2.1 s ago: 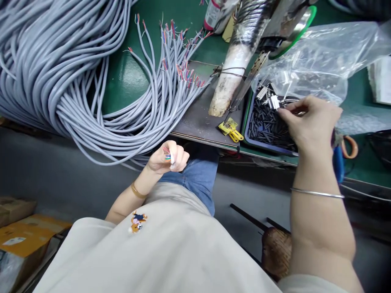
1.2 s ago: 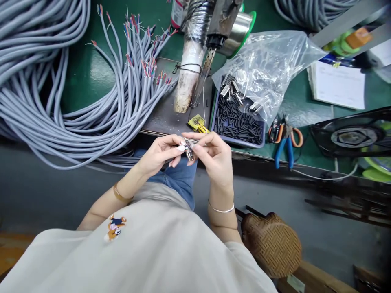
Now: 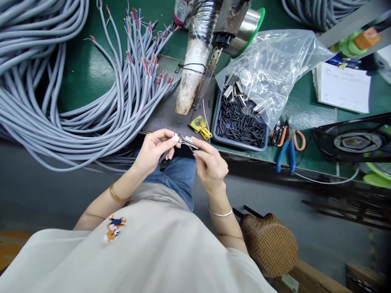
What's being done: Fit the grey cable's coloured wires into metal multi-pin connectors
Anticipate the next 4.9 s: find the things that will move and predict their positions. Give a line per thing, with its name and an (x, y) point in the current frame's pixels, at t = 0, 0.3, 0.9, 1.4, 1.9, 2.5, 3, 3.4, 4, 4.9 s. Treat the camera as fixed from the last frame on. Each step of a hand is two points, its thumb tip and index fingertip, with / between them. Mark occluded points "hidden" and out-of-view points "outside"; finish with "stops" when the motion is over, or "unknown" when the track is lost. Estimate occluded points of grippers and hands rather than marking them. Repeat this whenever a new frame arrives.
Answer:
grey cable with coloured wire ends: (176, 142) (180, 140) (187, 140) (183, 137) (183, 131) stops
metal multi-pin connector: (189, 142) (201, 137) (200, 134) (200, 132) (193, 128) stops
thin silver solder wire: (205, 116) (210, 105) (207, 109) (204, 112) (206, 105) stops
left hand: (184, 139)/(176, 142) (186, 141)/(179, 144) (195, 140)/(187, 145) (191, 139)/(182, 144) (188, 132)/(183, 135) stops
right hand: (196, 155)/(190, 154) (205, 143)/(207, 147) (204, 145)/(206, 147) (203, 143)/(205, 144) (196, 142)/(198, 146) (197, 138)/(199, 142) (196, 142)/(198, 145) stops

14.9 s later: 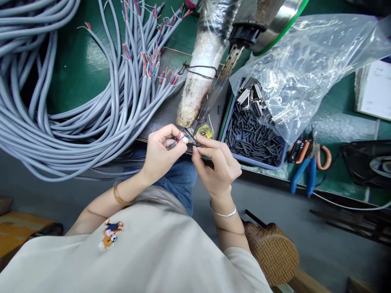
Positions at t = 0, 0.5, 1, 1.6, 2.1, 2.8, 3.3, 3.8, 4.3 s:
grey cable with coloured wire ends: (178, 140) (179, 138) (179, 144) (177, 143) (177, 141) (177, 140) (182, 157) (174, 158) (186, 167)
metal multi-pin connector: (192, 138) (192, 135) (192, 138) (190, 136) (191, 136) (192, 137) (199, 152) (196, 159) (198, 161)
left hand: (189, 142)/(181, 144) (192, 138)/(181, 142) (193, 146)/(181, 146) (191, 146)/(180, 145) (187, 142)/(185, 141) (191, 142)/(184, 142) (195, 161)/(191, 161) (184, 161)/(177, 156) (187, 170)/(188, 172)
right hand: (195, 148)/(194, 153) (195, 143)/(193, 146) (196, 149)/(196, 154) (193, 147)/(192, 151) (193, 145)/(192, 148) (192, 145)/(193, 149) (202, 150)/(206, 155) (200, 170)/(203, 176) (202, 161)/(207, 165)

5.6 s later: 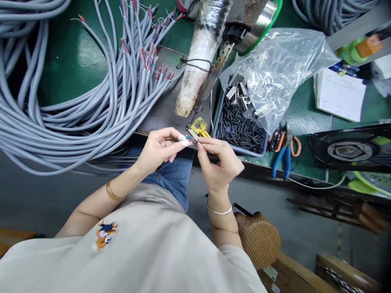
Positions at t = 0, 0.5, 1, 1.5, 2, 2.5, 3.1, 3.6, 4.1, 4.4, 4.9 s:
grey cable with coloured wire ends: (185, 142) (178, 135) (177, 132) (177, 132) (180, 130) (177, 134) (177, 131) (178, 131) (182, 150) (173, 160) (177, 173)
metal multi-pin connector: (194, 136) (190, 130) (191, 126) (191, 126) (191, 124) (189, 126) (190, 125) (192, 126) (196, 151) (195, 156) (193, 166)
thin silver solder wire: (211, 110) (211, 108) (207, 113) (207, 112) (207, 111) (207, 112) (208, 110) (208, 110) (233, 129) (210, 124) (210, 124)
left hand: (193, 143)/(183, 143) (185, 134)/(182, 138) (183, 130)/(182, 134) (183, 132)/(184, 135) (183, 133)/(185, 137) (186, 133)/(183, 135) (185, 130)/(183, 133) (185, 131)/(184, 133) (191, 147)/(186, 148) (176, 149)/(180, 144) (179, 174)/(186, 158)
right hand: (198, 146)/(198, 148) (193, 141)/(194, 148) (195, 135)/(195, 140) (194, 136)/(195, 143) (194, 133)/(194, 139) (193, 135)/(194, 140) (194, 134)/(194, 138) (193, 135)/(194, 139) (227, 167)/(216, 166) (172, 167)/(180, 173) (183, 176)/(182, 181)

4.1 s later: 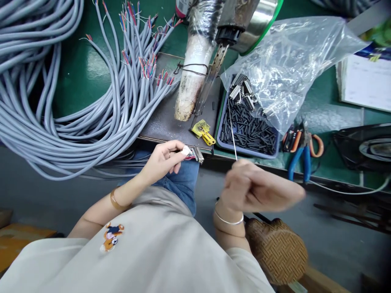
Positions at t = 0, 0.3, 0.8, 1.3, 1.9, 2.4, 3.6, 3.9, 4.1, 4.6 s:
grey cable with coloured wire ends: (184, 154) (175, 164) (178, 178) (187, 185) (185, 158) (191, 165) (190, 166) (189, 166) (187, 167) (180, 155)
metal multi-pin connector: (197, 155) (196, 160) (193, 171) (206, 194) (197, 160) (204, 168) (202, 167) (201, 167) (202, 172) (195, 153)
thin silver solder wire: (233, 133) (209, 128) stops
small black sleeve tube: hidden hidden hidden hidden (260, 125) (208, 160) (204, 160) (205, 162) (198, 163) hidden
left hand: (192, 151)/(188, 152) (177, 154)/(183, 148) (179, 179)/(187, 163) (200, 194)/(200, 194) (196, 163)/(192, 160) (202, 168)/(201, 169) (201, 168)/(197, 170) (200, 169)/(196, 170) (198, 172)/(193, 164) (190, 156)/(183, 154)
right hand: (228, 172)/(216, 171) (174, 171)/(184, 177) (182, 182)/(182, 186) (245, 133)/(242, 134) (267, 126)/(266, 127) (212, 157)/(208, 159) (208, 157)/(204, 161) (207, 158)/(203, 163) (198, 161)/(197, 168) (237, 161)/(237, 155)

